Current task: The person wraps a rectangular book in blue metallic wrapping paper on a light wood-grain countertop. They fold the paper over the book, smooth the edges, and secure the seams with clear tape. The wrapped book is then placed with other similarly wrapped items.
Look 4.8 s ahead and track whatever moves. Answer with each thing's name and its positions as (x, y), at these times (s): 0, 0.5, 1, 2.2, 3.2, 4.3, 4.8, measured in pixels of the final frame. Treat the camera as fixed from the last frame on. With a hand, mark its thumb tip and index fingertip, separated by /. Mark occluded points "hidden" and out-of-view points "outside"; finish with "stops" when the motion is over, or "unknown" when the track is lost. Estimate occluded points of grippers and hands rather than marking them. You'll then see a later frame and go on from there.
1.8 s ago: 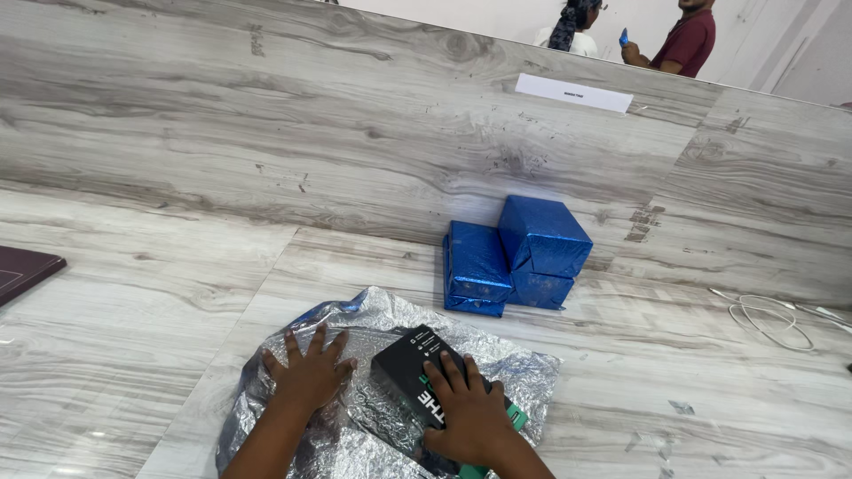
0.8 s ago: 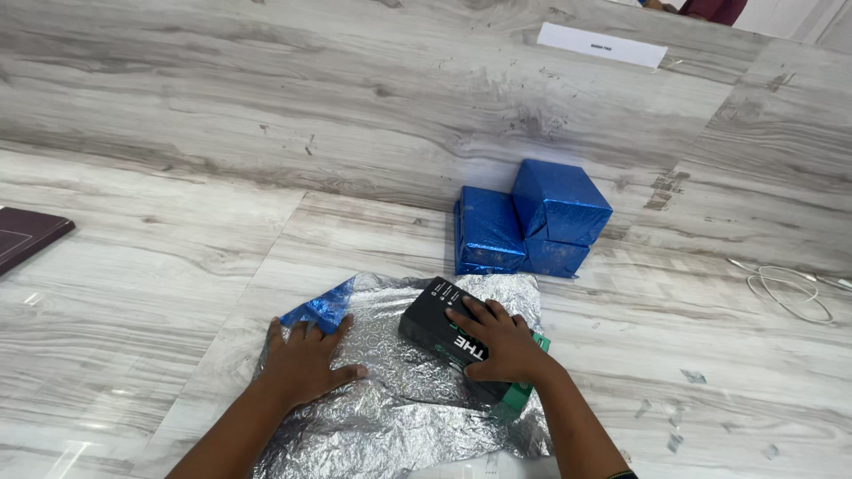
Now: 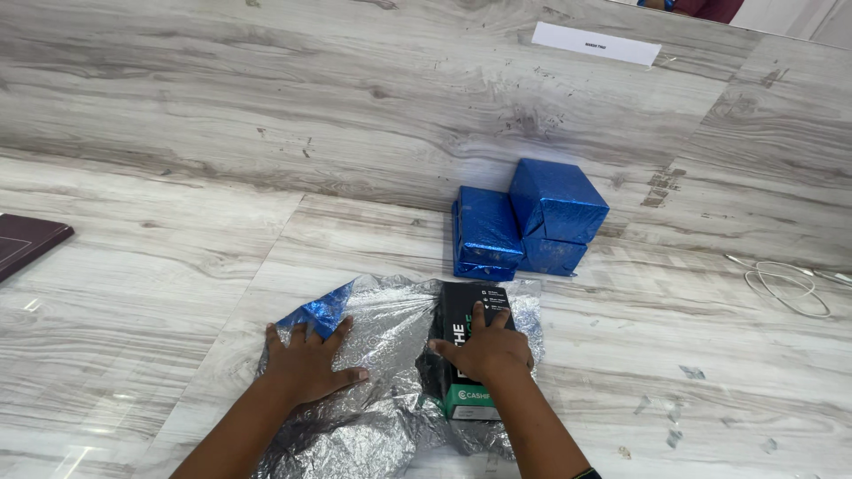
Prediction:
black and green Cashify box: (477, 349) (473, 348) (459, 347) (459, 357) (459, 357) (459, 357) (452, 367)
blue and silver metallic wrapping paper sheet: (399, 379) (392, 371) (387, 374) (391, 371) (379, 389) (403, 361) (397, 363)
left hand: (367, 374)/(347, 318) (338, 369)/(328, 314) (332, 362)/(324, 316) (312, 346)/(298, 321) (430, 359)/(432, 333) (442, 287)/(435, 291) (431, 282)/(425, 284)
right hand: (432, 344)/(481, 304) (509, 332)/(505, 324) (498, 336)/(487, 338) (508, 317)/(521, 311) (440, 323)/(463, 267) (502, 384)/(511, 383) (458, 419)/(491, 393)

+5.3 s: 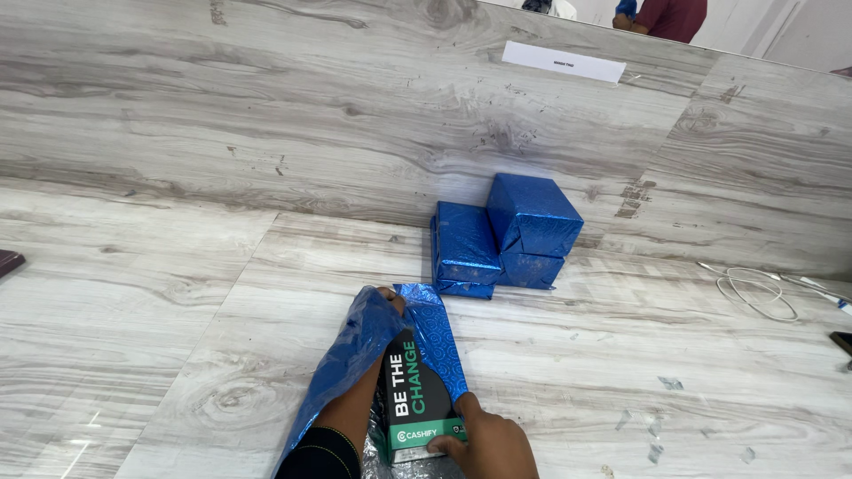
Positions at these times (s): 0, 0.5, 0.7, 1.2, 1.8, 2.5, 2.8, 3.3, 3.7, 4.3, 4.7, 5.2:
black and green Cashify box: (422, 391) (414, 392) (411, 387) (404, 393) (404, 393) (404, 393) (404, 393) (404, 393) (404, 393) (404, 393) hidden hidden
blue and silver metallic wrapping paper sheet: (373, 389) (366, 389) (365, 387) (365, 380) (376, 371) (365, 375) (362, 375) (315, 373) (315, 379) (362, 367) (419, 381) (449, 368)
left hand: (402, 300)/(398, 304) (393, 299)/(390, 303) (394, 296)/(389, 299) (424, 312)/(413, 280) (446, 344)/(426, 305) (433, 336)/(427, 301) (409, 321)/(406, 289) (264, 359)/(239, 303) (263, 329)/(240, 282) (348, 279)/(344, 246) (416, 270)/(417, 246) (469, 290)/(468, 267)
right hand: (431, 450)/(464, 415) (428, 448)/(453, 414) (429, 448)/(451, 413) (422, 445)/(447, 424) (440, 435)/(450, 421) (428, 358)/(424, 328) (429, 371)/(418, 344) (423, 379)/(406, 345) (423, 381)/(406, 345) (417, 379)/(403, 343) (422, 362)/(403, 326) (434, 351)/(424, 330)

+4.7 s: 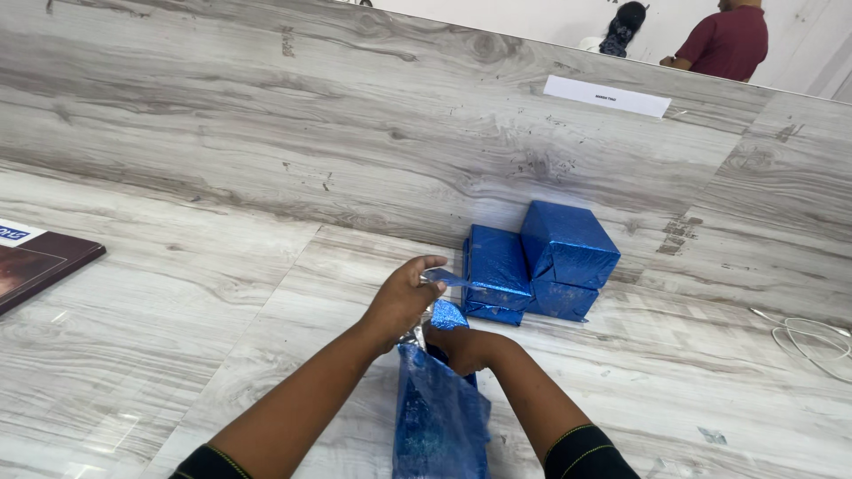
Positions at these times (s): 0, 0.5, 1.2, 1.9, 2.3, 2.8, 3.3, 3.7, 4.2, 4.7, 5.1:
blue and silver metallic wrapping paper sheet: (439, 399) (470, 390) (478, 390) (472, 397) (470, 393) (479, 406) (485, 408) (494, 405) (490, 419) (468, 416) (473, 415)
left hand: (444, 287)/(447, 266) (494, 312)/(495, 289) (503, 309)/(503, 286) (401, 354)/(384, 321) (439, 384)/(413, 331) (463, 398)/(447, 333) (472, 404)/(453, 339) (467, 361)/(460, 333) (441, 359)/(437, 342) (419, 416)/(396, 366) (425, 405)/(414, 359)
right hand: (444, 381)/(428, 344) (457, 373)/(449, 351) (461, 376)/(451, 346) (461, 361)/(451, 330) (464, 362)/(454, 329) (464, 351)/(451, 316) (537, 364)/(534, 325) (410, 472)/(439, 428) (454, 463)/(460, 470) (536, 472)/(517, 465) (528, 473)/(521, 460)

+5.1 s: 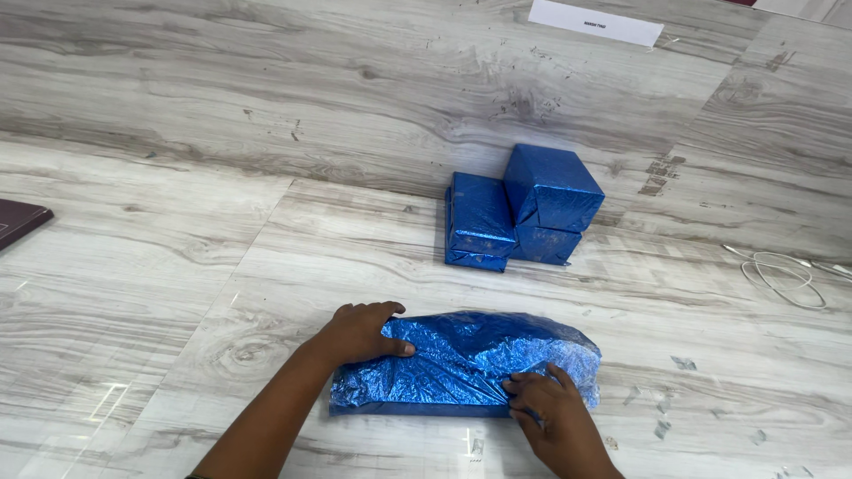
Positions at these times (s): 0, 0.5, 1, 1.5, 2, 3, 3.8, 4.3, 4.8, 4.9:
left hand: (416, 357)/(402, 313) (472, 430)/(478, 362) (457, 397)/(464, 358) (449, 357)/(432, 311) (444, 349)/(421, 318) (439, 331)/(420, 322) (441, 331)/(418, 331) (442, 331)/(420, 329) (447, 334)/(419, 330) (449, 338)/(419, 328)
right hand: (517, 413)/(510, 402) (516, 406)/(516, 394) (424, 449)/(464, 371) (452, 350)/(462, 350) (445, 329)/(458, 322) (442, 340)/(447, 317) (489, 414)/(471, 321) (483, 416)/(466, 322) stops

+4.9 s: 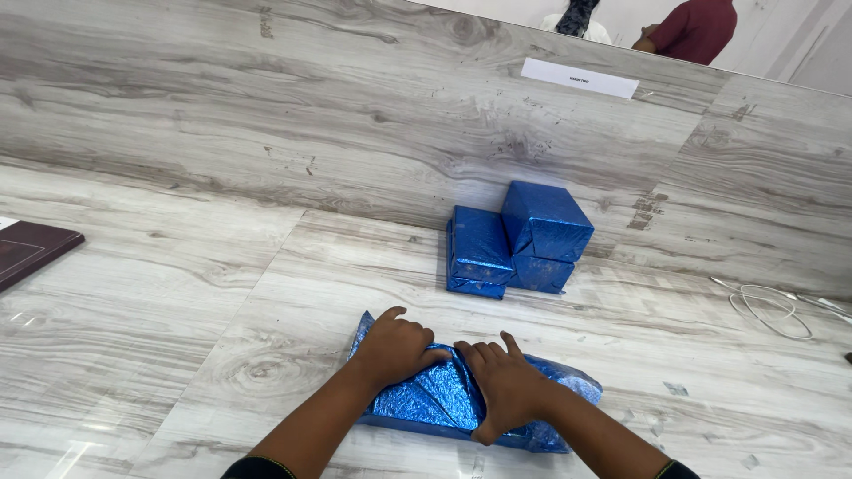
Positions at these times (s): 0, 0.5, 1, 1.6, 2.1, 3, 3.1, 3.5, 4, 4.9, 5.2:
black and green Cashify box: hidden hidden hidden hidden hidden (462, 381) (467, 393) (450, 385) (464, 395) (447, 408) (444, 412)
blue and silver metallic wrapping paper sheet: (466, 391) (468, 357) (462, 372) (457, 392) (451, 395) (472, 353) (467, 365) (465, 380) (461, 367) (447, 388) (443, 392)
left hand: (449, 359)/(420, 350) (443, 376)/(434, 289) (423, 399)/(408, 351) (403, 405)/(408, 371) (394, 394)/(402, 380) (429, 390)/(420, 353) (430, 416)/(427, 368) (424, 434)/(447, 392) (440, 320)/(427, 261) (345, 328)/(354, 331) (408, 311)/(414, 316)
right hand: (482, 442)/(462, 345) (463, 419)/(456, 360) (472, 399)/(473, 336) (475, 424)/(484, 370) (486, 418)/(484, 414) (486, 425)/(486, 422) (490, 439)/(485, 426) (491, 431)/(499, 387) (532, 342)/(531, 318) (527, 426)/(530, 415) (520, 424)/(524, 420)

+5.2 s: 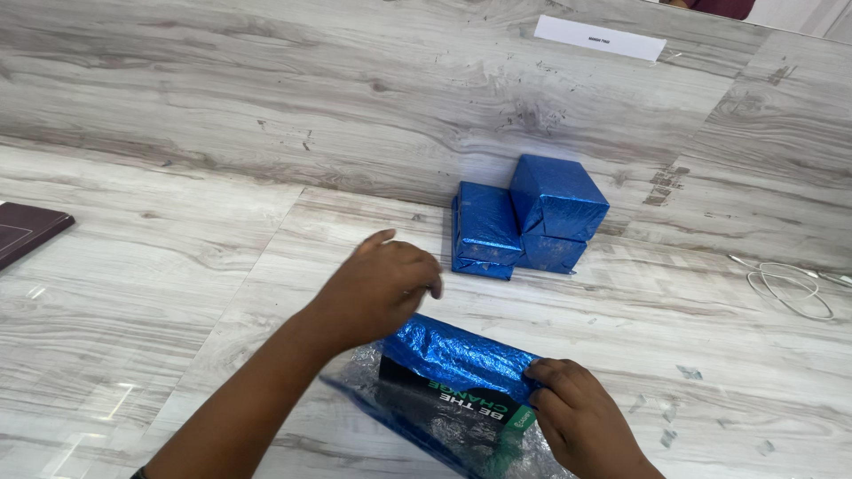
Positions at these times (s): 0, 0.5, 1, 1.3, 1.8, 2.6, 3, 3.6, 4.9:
black and green Cashify box: (455, 391) (470, 380) (458, 333) (458, 330) (460, 330) (432, 330) (427, 308) stops
blue and silver metallic wrapping paper sheet: (455, 373) (474, 383) (461, 356) (471, 371) (471, 379) (456, 375) (451, 380) (425, 373) (433, 356)
left hand: (420, 291)/(426, 296) (454, 378)/(449, 331) (445, 328)/(432, 292) (446, 328)/(432, 290) (446, 325)/(431, 288) (424, 313)/(422, 273) (418, 424)/(441, 368) (366, 379)/(344, 399) (404, 268)/(399, 237)
right hand: (534, 408)/(539, 403) (537, 389)/(539, 391) (491, 383)/(499, 352) (479, 435)/(476, 418) outside (471, 410)/(429, 361) (460, 370)/(457, 359) (409, 323)/(408, 279) (411, 296)/(421, 275)

